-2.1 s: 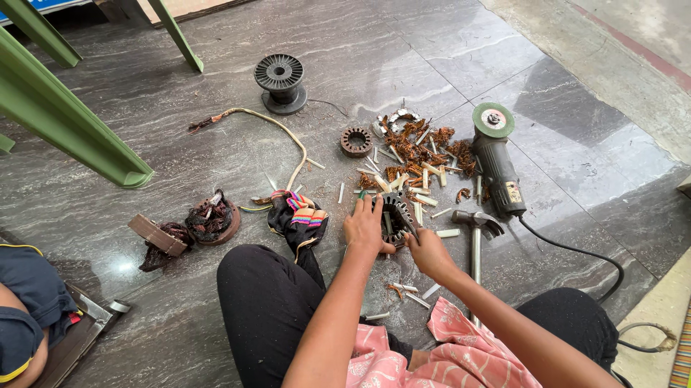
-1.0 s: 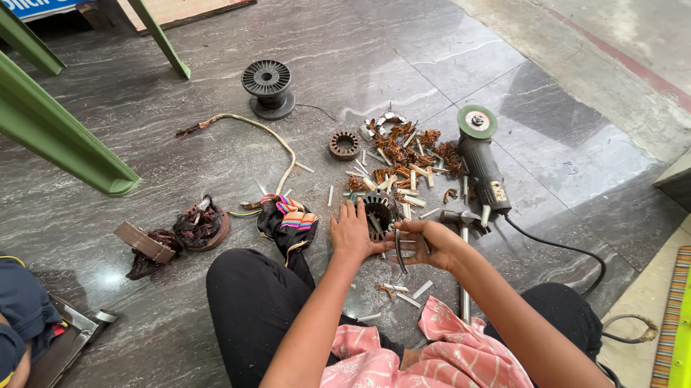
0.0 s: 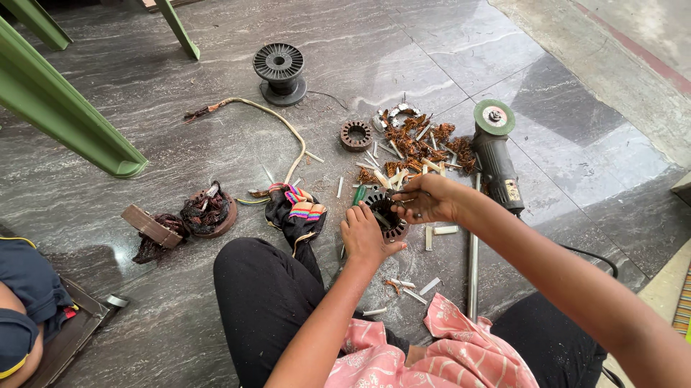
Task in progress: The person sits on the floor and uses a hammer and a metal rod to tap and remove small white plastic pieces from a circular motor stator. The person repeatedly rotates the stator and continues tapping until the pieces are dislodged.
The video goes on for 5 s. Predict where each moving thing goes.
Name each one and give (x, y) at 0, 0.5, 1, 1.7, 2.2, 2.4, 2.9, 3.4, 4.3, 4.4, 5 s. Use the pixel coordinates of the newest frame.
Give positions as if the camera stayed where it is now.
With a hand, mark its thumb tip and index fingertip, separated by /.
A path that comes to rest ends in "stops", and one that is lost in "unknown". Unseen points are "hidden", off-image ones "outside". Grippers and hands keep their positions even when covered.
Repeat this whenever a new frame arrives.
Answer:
dark metal pliers: (408, 203) (401, 209) (416, 233) (407, 219) (410, 207) (413, 207) (411, 224) (409, 221) (417, 243) (415, 259) (421, 229)
left hand: (404, 249)/(356, 201) (401, 244)/(359, 193) (398, 242)/(369, 184) (398, 247)/(370, 191) (404, 251)/(374, 192) (405, 250)/(373, 191) (402, 246)/(371, 187) (401, 248)/(372, 187) (399, 249)/(370, 186) (400, 247)/(369, 186) (394, 251)/(366, 191)
right hand: (404, 187)/(395, 198) (395, 210)/(399, 220) (414, 247)/(426, 247) (416, 207)/(410, 215) (417, 193)/(411, 200) (416, 196)/(413, 203) (402, 212)/(402, 225) (409, 231)/(421, 232) (416, 259)/(428, 258) (418, 278)/(429, 276) (426, 233)/(417, 230)

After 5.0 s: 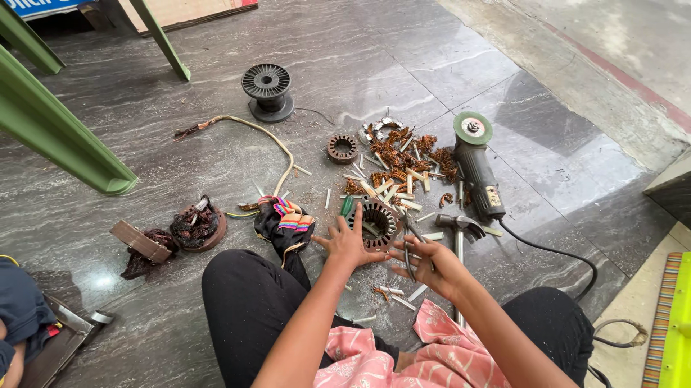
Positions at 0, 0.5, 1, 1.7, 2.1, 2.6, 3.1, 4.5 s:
dark metal pliers: (410, 238) (407, 264) (402, 242) (387, 229) (383, 229) (394, 215) (385, 225) (413, 230)
left hand: (385, 261)/(356, 203) (356, 261)/(384, 203) (395, 256)/(351, 204) (374, 262)/(353, 205) (372, 261)/(354, 203) (375, 265)/(353, 203) (376, 263)/(363, 201) (374, 253)/(362, 198)
right hand: (416, 242)/(407, 239) (407, 275)/(398, 273) (409, 263)/(405, 255) (402, 232)/(393, 228) (401, 229)/(391, 227) (403, 209)/(390, 208) (382, 216)/(382, 225) (417, 235)/(409, 233)

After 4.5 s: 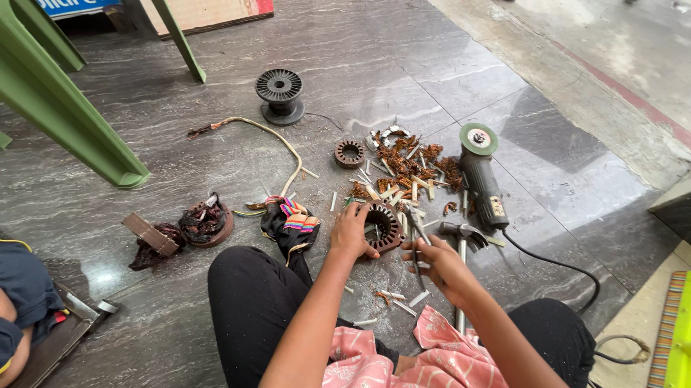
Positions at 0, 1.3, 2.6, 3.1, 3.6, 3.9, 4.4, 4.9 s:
dark metal pliers: (416, 237) (394, 235) (386, 235) (437, 291) (438, 251) (421, 262) (406, 256) (396, 241)
left hand: (376, 258)/(367, 204) (382, 270)/(366, 207) (366, 267)/(361, 206) (364, 266)/(361, 204) (364, 264)/(360, 204) (364, 266)/(360, 205) (363, 265)/(362, 206) (369, 270)/(364, 208)
right hand: (420, 242)/(412, 239) (404, 228)/(396, 235) (383, 246)/(397, 247) (430, 300)/(437, 299) (431, 271)/(433, 263) (421, 267)/(424, 261) (408, 261)/(395, 253) (400, 236)/(382, 233)

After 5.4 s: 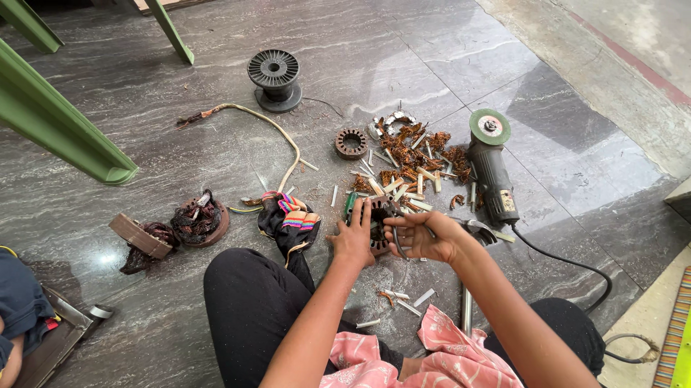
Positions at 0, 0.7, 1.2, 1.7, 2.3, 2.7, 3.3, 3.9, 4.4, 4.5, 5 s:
dark metal pliers: (397, 226) (394, 226) (415, 264) (426, 248) (402, 236) (400, 232) (402, 231) (400, 230) (406, 227) (409, 227) (392, 227)
right hand: (404, 216)/(385, 223) (387, 228)/(387, 236) (412, 281)/(415, 277) (433, 237)/(415, 235) (409, 222)/(387, 228) (410, 219)/(387, 226) (411, 219)/(389, 225) (408, 217)/(386, 223) (411, 215)/(390, 219) (410, 216)/(390, 220) (379, 245)/(387, 242)

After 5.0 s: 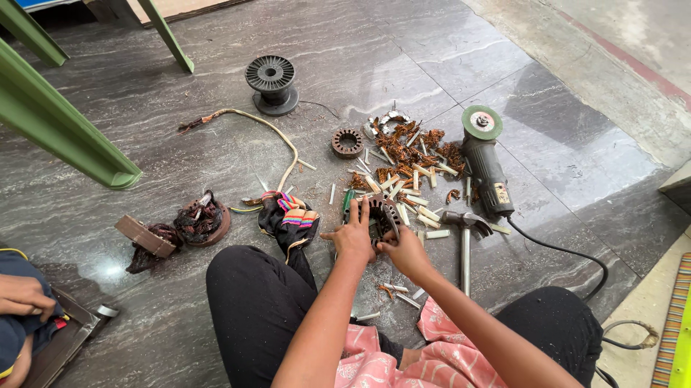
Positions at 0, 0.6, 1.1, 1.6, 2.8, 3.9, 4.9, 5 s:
dark metal pliers: (392, 226) (442, 271) (422, 253) (402, 247) (403, 240) (417, 247) (405, 233) (405, 233)
right hand: (380, 244)/(388, 241) (424, 298)/(437, 287) (428, 246)/(414, 246) (410, 235)/(394, 237) (406, 229)/(399, 235) (417, 251)/(406, 245) (415, 225)/(395, 224) (415, 224)/(394, 224)

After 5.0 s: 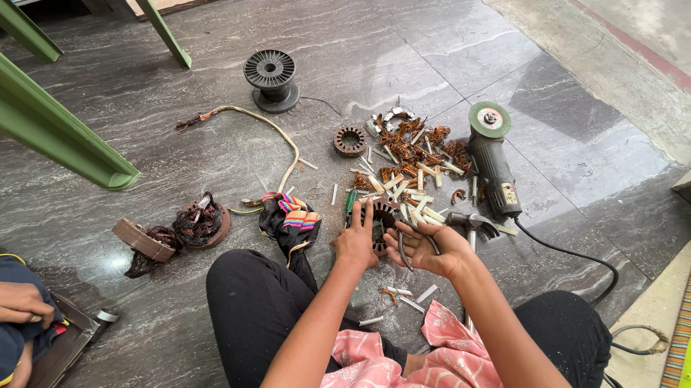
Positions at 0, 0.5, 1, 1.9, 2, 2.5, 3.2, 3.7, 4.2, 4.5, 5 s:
dark metal pliers: (408, 232) (404, 234) (409, 230) (397, 233) (395, 233) (396, 238) (439, 216) (435, 220) (422, 228) (404, 238) (402, 238)
right hand: (418, 222)/(397, 222) (415, 225)/(403, 227) (421, 221)/(398, 222) (405, 225)/(398, 230) (402, 225)/(395, 231) (398, 257)/(397, 263) (444, 212)/(435, 224) (439, 218)/(428, 227) (426, 227)/(413, 234) (413, 229)/(397, 233) (410, 233)/(392, 232)

